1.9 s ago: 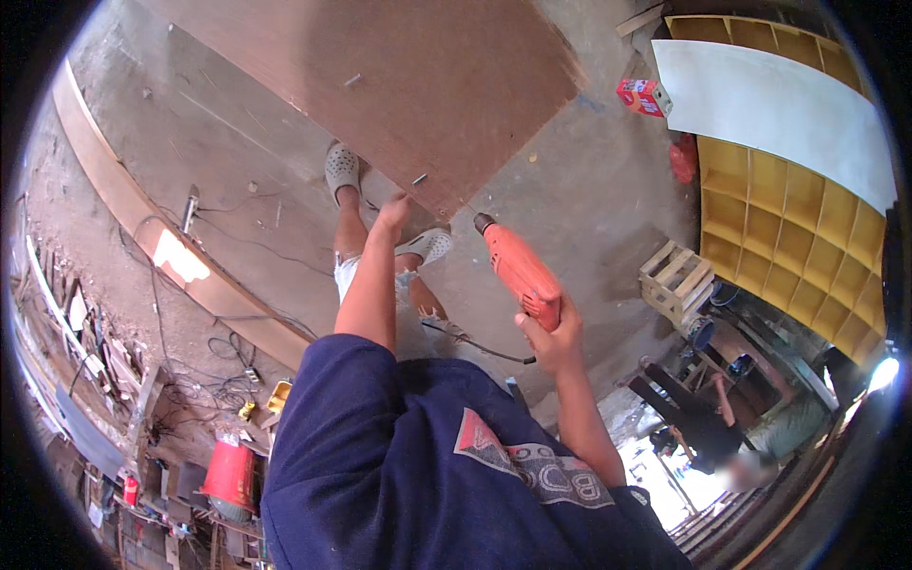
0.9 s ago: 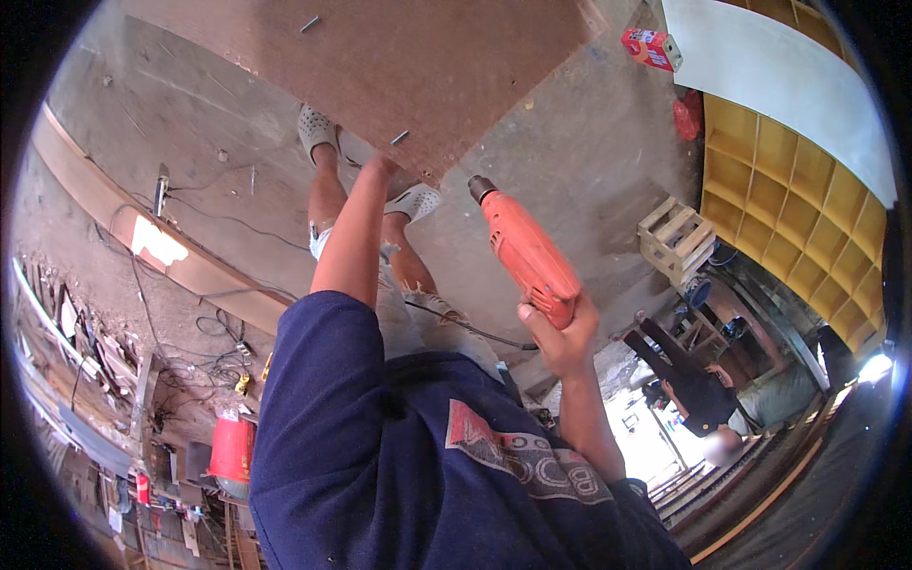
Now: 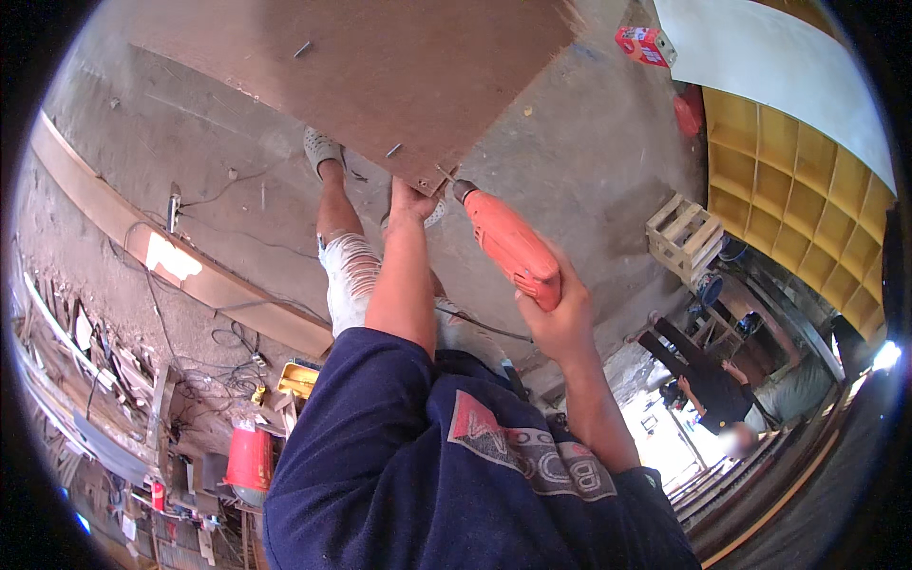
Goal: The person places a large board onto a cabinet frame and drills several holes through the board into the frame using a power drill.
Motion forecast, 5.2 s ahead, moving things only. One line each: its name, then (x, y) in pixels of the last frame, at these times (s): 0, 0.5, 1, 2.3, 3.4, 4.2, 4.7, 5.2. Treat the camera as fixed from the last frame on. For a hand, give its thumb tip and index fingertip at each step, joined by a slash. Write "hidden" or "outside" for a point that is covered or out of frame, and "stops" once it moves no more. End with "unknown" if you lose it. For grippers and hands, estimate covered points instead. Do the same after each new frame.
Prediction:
orange power drill: (510, 245) (508, 245) (509, 253) (576, 156) (553, 147) (595, 161) (608, 165) (659, 144)
large plywood board: (349, 43) (349, 43) (349, 43) (349, 43) outside outside outside outside
left hand: (406, 152)/(423, 145) (402, 148)/(425, 141) (388, 192)/(384, 197) (432, 127)/(397, 53) (414, 121)/(375, 47) (497, 107)/(502, 86) (486, 105)/(482, 99) (467, 54)/(457, 37)
right hand: (528, 288)/(541, 236) (526, 293)/(537, 237) (524, 298)/(541, 242) (580, 204)/(596, 162) (560, 209)/(575, 147) (592, 205)/(604, 153) (614, 210)/(621, 159) (663, 188)/(666, 156)

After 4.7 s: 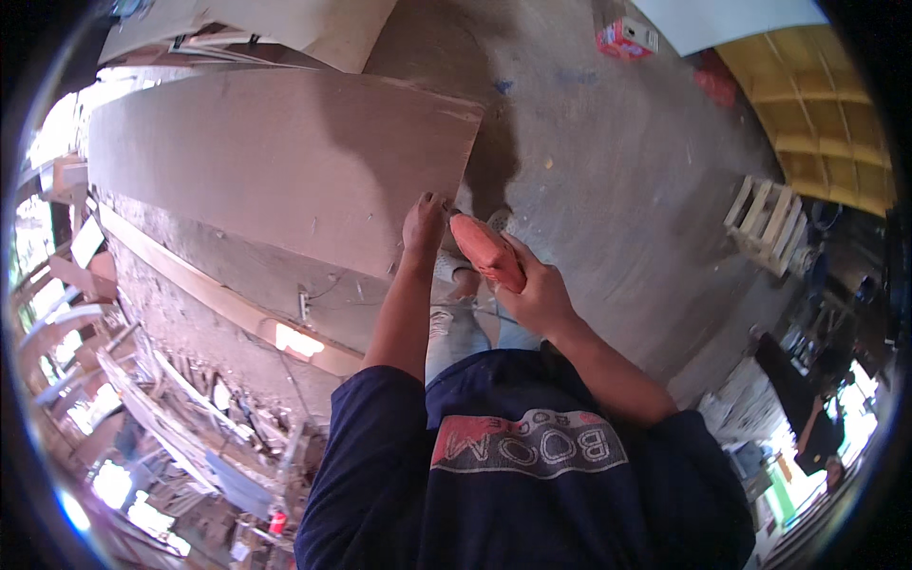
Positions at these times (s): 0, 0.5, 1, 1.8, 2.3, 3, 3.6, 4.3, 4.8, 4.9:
orange power drill: (486, 251) (523, 211) (521, 123) (507, 122) (498, 125) (523, 123) (588, 138) (601, 264) (579, 295) (574, 294)
left hand: (447, 210)/(444, 205) (401, 191)/(390, 181) (444, 201)/(410, 165) (442, 201)/(408, 164) (444, 201)/(408, 163) (475, 124)/(474, 116) (457, 162)/(418, 118) (453, 182)/(444, 134) (390, 252)/(364, 253) (386, 249)/(382, 251)
right hand: (501, 285)/(504, 237) (537, 252)/(543, 215) (545, 152)/(537, 107) (533, 142)/(522, 103) (524, 144)/(511, 102) (554, 149)/(544, 104) (603, 176)/(600, 143) (596, 302)/(605, 277) (571, 331)/(579, 312) (566, 332)/(575, 312)

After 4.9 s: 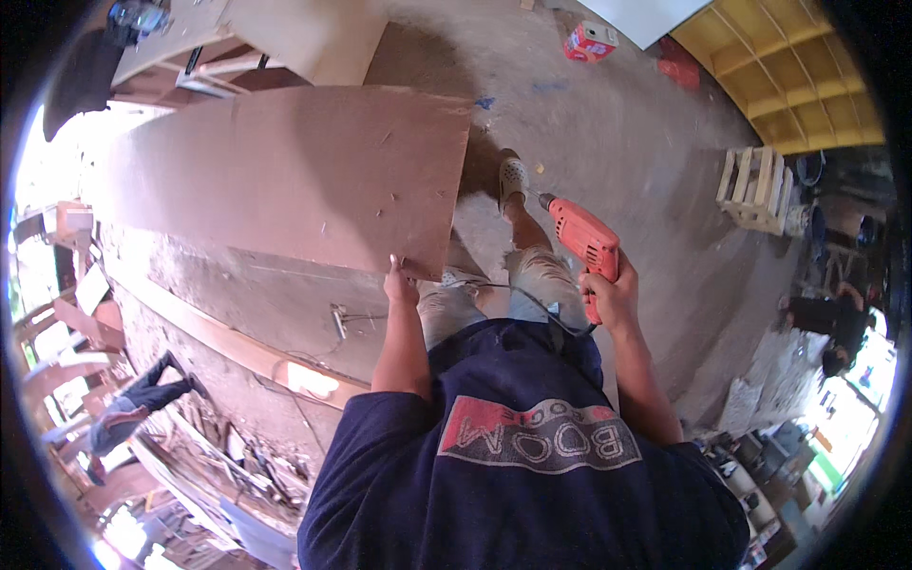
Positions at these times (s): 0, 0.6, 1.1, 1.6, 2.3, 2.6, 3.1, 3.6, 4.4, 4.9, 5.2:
orange power drill: (584, 237) (528, 234) (525, 207) (534, 175) (507, 112) (498, 116) (490, 106) (479, 104) (501, 94) (557, 102) (577, 121)
large plywood board: (278, 174) (278, 176) (282, 180) (288, 173) (286, 129) stops
left hand: (395, 252)/(391, 259) (404, 249)/(408, 254) (406, 254)/(415, 257) (402, 258)/(407, 267) (464, 162)/(460, 167) (456, 142)/(451, 138) (459, 132)/(451, 121) (459, 125)/(456, 115) (463, 124)/(463, 117) (463, 124)/(460, 127) (454, 119)/(456, 131)
right hand: (586, 275)/(590, 256) (549, 267)/(547, 240) (554, 238)/(547, 207) (563, 200)/(553, 167) (534, 129)/(520, 91) (529, 132)/(507, 90) (516, 124)/(495, 84) (501, 117)/(485, 83) (532, 107)/(511, 75) (586, 126)/(573, 98) (607, 144)/(597, 122)

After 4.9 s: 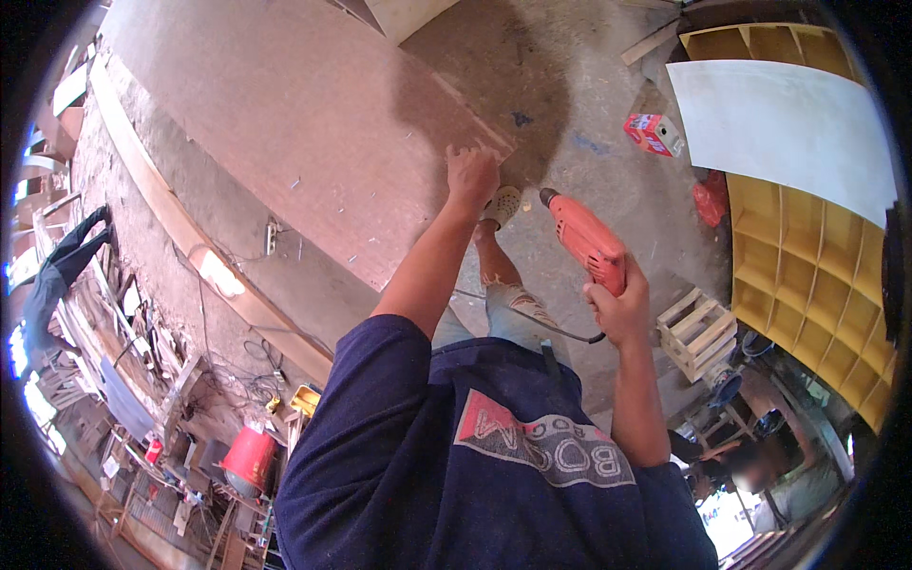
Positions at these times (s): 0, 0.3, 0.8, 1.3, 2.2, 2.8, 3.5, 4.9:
orange power drill: (587, 241) (590, 264) (575, 267) (570, 257) (573, 253) (588, 247) (727, 299) (692, 162)
small metal screw: hidden hidden hidden hidden (475, 189) (484, 208) hidden (564, 221)
left hand: (488, 163)/(484, 161) (484, 153)/(478, 161) (396, 158)/(384, 150) (407, 139)/(404, 134) (460, 183)/(472, 191) (473, 206)/(484, 206) (513, 330)/(507, 326) (558, 229)/(560, 214)
right hand: (593, 285)/(602, 247) (596, 304)/(604, 277) (580, 308)/(588, 277) (576, 297)/(584, 270) (586, 300)/(588, 265) (614, 293)/(605, 233) (738, 341)/(734, 309) (744, 169)/(694, 126)

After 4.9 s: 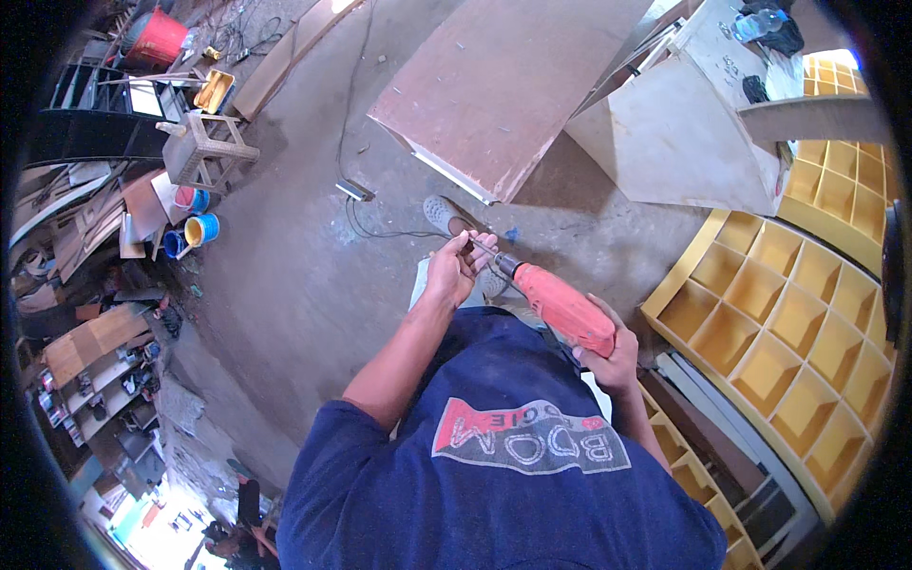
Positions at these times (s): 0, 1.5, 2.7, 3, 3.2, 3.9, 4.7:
orange power drill: (563, 306) (608, 183) (582, 176) (582, 172) (582, 171) (539, 187) (527, 188)
small metal screw: (470, 238) (521, 201) (510, 213) (512, 206) (512, 193) (508, 197) (504, 193)
left hand: (462, 234)/(475, 233) (515, 199)/(522, 200) (502, 211)/(513, 213) (506, 205)/(516, 208) (505, 192)/(517, 193) (499, 196)/(504, 196) (498, 190)/(494, 196)
right hand: (580, 351)/(589, 299) (643, 204)/(622, 168) (617, 192)/(604, 175) (615, 190)/(606, 176) (613, 192)/(604, 177) (570, 197)/(546, 165) (555, 193)/(530, 164)

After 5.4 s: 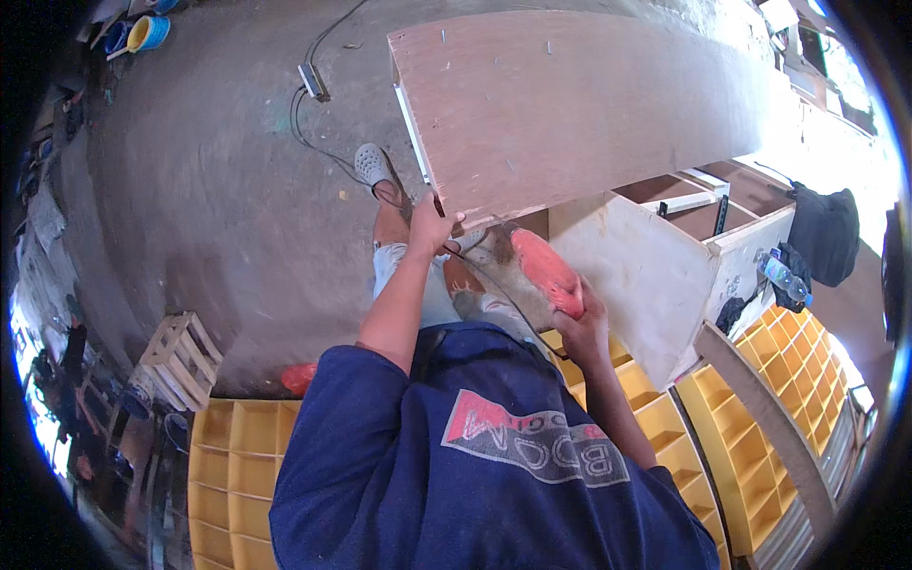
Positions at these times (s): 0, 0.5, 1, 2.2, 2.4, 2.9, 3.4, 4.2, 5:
orange power drill: (546, 271) (564, 272) (536, 254) (489, 184) (491, 194) (490, 241) (467, 84) (439, 38) (428, 31)
small metal screw: (509, 165) (509, 165) (462, 171) (445, 145) (449, 159) (453, 201) (428, 78) (419, 67) hidden
left hand: (460, 216)/(442, 201) (483, 103)/(484, 97) (453, 153)/(458, 157) (436, 140)/(446, 139) (440, 154)/(450, 155) (445, 191)/(457, 196) (421, 78)/(429, 76) (413, 81)/(409, 90) (426, 91)/(411, 98)
right hand: (555, 307)/(562, 273) (563, 319)/(569, 289) (544, 305)/(557, 259) (516, 226)/(517, 172) (514, 242)/(520, 185) (512, 288)/(520, 229) (494, 126)/(497, 73) (468, 63)/(460, 28) (458, 43)/(452, 23)

